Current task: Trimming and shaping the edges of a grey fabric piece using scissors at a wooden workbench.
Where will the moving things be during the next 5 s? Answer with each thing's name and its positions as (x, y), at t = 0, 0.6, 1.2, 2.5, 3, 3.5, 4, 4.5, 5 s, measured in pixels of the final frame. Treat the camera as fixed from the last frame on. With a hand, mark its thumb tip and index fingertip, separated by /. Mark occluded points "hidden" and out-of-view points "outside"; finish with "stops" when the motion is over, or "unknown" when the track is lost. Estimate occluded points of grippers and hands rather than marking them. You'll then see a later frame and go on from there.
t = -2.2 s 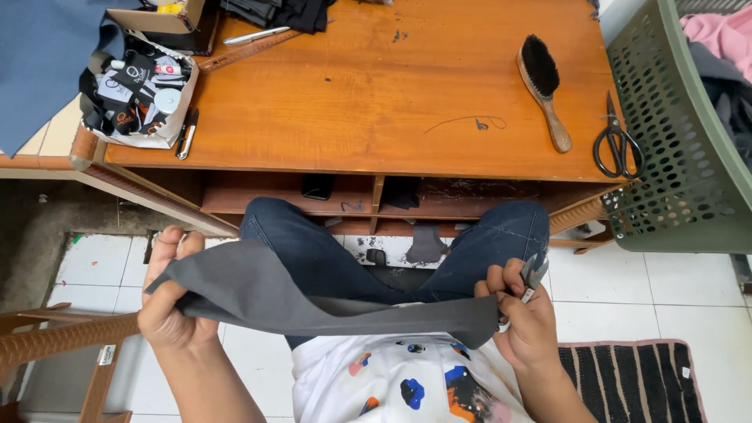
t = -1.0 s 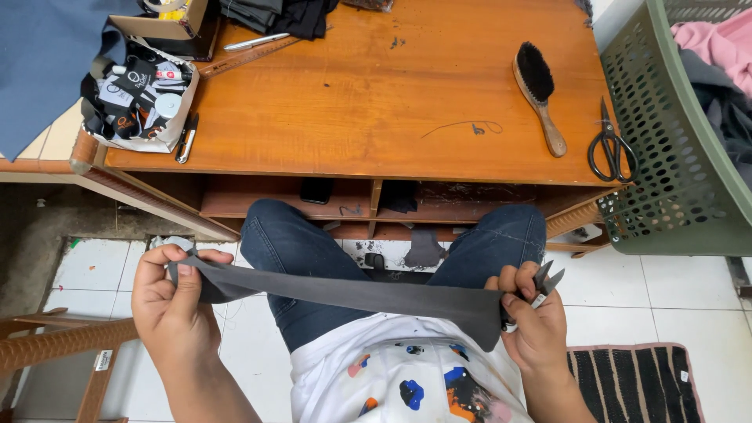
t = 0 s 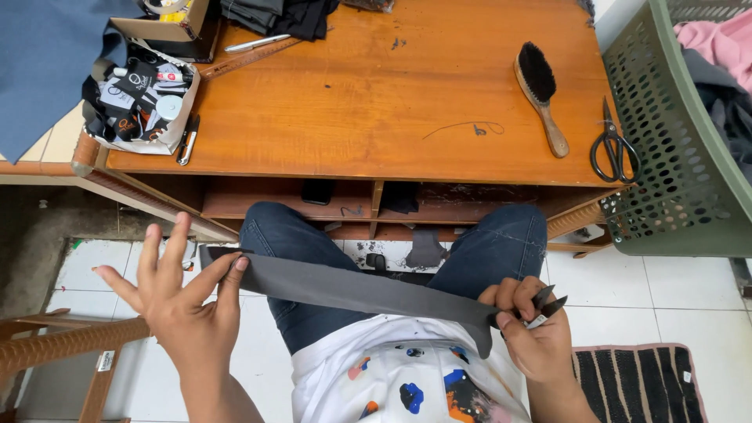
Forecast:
grey fabric piece: (350, 290) (373, 297) (380, 311) (386, 321) (399, 343) (408, 356) stops
small thread snips: (542, 310) (530, 307) (517, 306) (492, 317) (485, 314) (429, 323) hidden hidden hidden
left hand: (241, 259)/(240, 261) (305, 273)/(312, 270) (356, 310)/(325, 279) (357, 288)/(358, 304) (393, 320)/(354, 308) (408, 331)/(370, 316) stops
right hand: (502, 312)/(528, 319) (493, 312)/(518, 317) (481, 317)/(505, 319) (461, 329)/(486, 333) (481, 316)/(479, 327) (430, 307)/(428, 340) (416, 312)/(419, 348) (410, 314)/(421, 350) (412, 314)/(409, 351)

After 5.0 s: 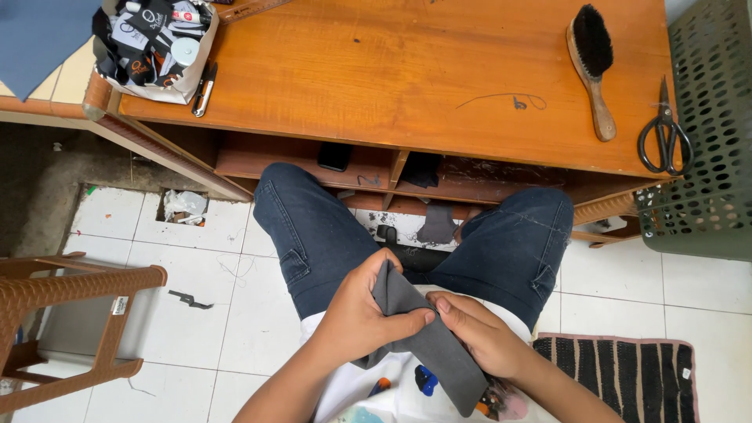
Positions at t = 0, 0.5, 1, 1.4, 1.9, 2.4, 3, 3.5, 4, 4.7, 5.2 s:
left hand: (432, 313)/(394, 290) (422, 306)/(399, 289) (426, 307)/(401, 288) (426, 307)/(402, 286) (428, 307)/(402, 286) (431, 309)/(406, 288) (432, 310)/(406, 287) (434, 312)/(407, 289) (429, 300)/(406, 291) (429, 299)/(415, 303) (431, 298)/(410, 304)
right hand: (437, 296)/(429, 333) (442, 293)/(431, 328) (440, 293)/(413, 316) (439, 293)/(424, 325) (442, 294)/(413, 312) (441, 292)/(411, 312) (440, 293)/(410, 311) (440, 291)/(410, 312) (443, 291)/(410, 307) (445, 291)/(413, 302) (444, 288)/(414, 309)

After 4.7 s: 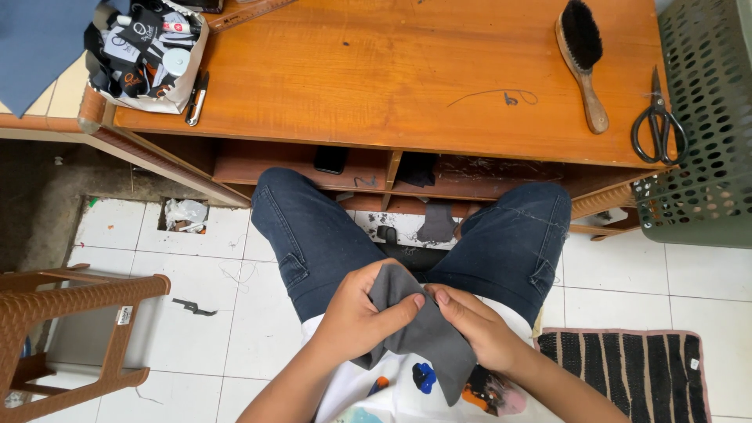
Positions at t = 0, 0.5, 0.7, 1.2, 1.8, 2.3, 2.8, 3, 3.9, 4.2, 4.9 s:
left hand: (421, 298)/(408, 302) (424, 297)/(403, 303) (423, 296)/(405, 304) (426, 298)/(404, 305) (427, 299)/(403, 306) (429, 299)/(406, 306) (431, 302)/(410, 308) (427, 299)/(413, 305) (422, 293)/(405, 307) (409, 280)/(403, 308) (406, 282)/(382, 311)
right hand: (439, 289)/(409, 302) (437, 287)/(409, 309) (437, 286)/(411, 310) (437, 286)/(408, 307) (438, 286)/(409, 307) (438, 284)/(412, 309) (436, 284)/(423, 317) (437, 284)/(419, 315) (436, 284)/(417, 314) (436, 286)/(415, 312) (434, 289)/(407, 309)

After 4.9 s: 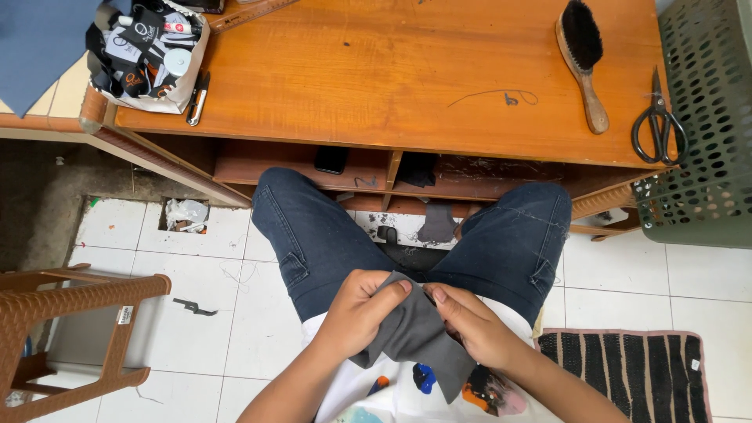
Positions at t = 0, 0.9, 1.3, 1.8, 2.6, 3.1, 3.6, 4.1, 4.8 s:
left hand: (406, 281)/(382, 310) (411, 283)/(387, 310) (413, 290)/(402, 308) (416, 290)/(400, 309) (414, 292)/(398, 311) (415, 292)/(394, 310) (417, 292)/(403, 311) stops
right hand: (434, 288)/(407, 308) (434, 285)/(415, 311) (434, 286)/(410, 309) (433, 285)/(417, 314) (433, 284)/(421, 315) (433, 284)/(417, 313) (432, 283)/(424, 313) stops

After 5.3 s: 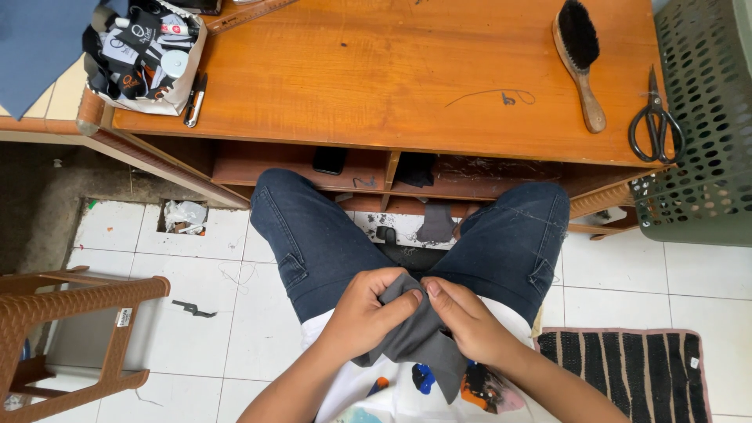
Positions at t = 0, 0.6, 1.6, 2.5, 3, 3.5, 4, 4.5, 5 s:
grey fabric piece: (417, 329) (416, 331) (416, 332) (416, 333) (415, 326) (414, 304) (417, 297) (407, 306) (418, 321)
small thread snips: hidden hidden hidden hidden (458, 299) (494, 279) (525, 273) (515, 278) (506, 282)
left hand: (418, 292)/(392, 311) (419, 294)/(391, 311) (421, 296)/(395, 312) (422, 297)/(397, 312) (417, 289)/(406, 309) (389, 272)/(388, 281) (357, 268)/(362, 274) (351, 254)/(357, 271) (386, 284)/(369, 293)
right hand: (430, 283)/(430, 314) (431, 282)/(433, 312) (431, 282)/(432, 312) (430, 282)/(434, 313) (472, 280)/(453, 303) (453, 289)/(485, 291) (484, 285)/(516, 286) (479, 296)/(506, 289) (478, 302)/(501, 293)

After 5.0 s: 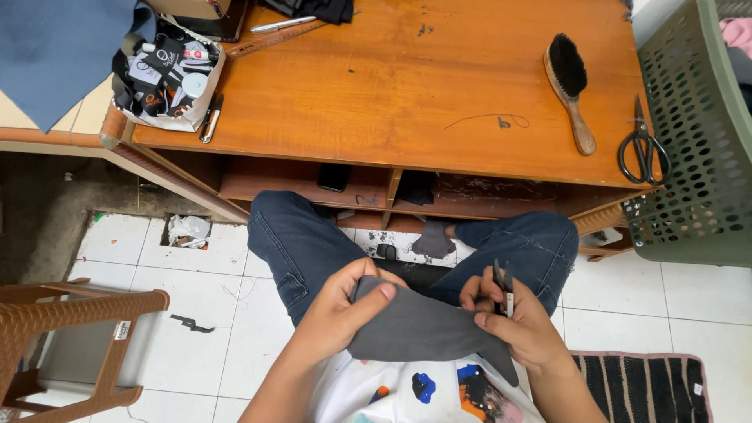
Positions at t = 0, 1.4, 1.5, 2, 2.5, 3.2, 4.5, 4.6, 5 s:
grey fabric piece: (421, 327) (416, 343) (416, 343) stops
left hand: (391, 290)/(374, 299) (410, 310)/(387, 297) (410, 310)/(387, 297) (410, 309)/(386, 299) (410, 309)/(386, 299) (412, 311)/(388, 301) stops
right hand: (477, 311)/(499, 303) (428, 297)/(430, 331) (428, 299)/(431, 332) (427, 300)/(433, 333) stops

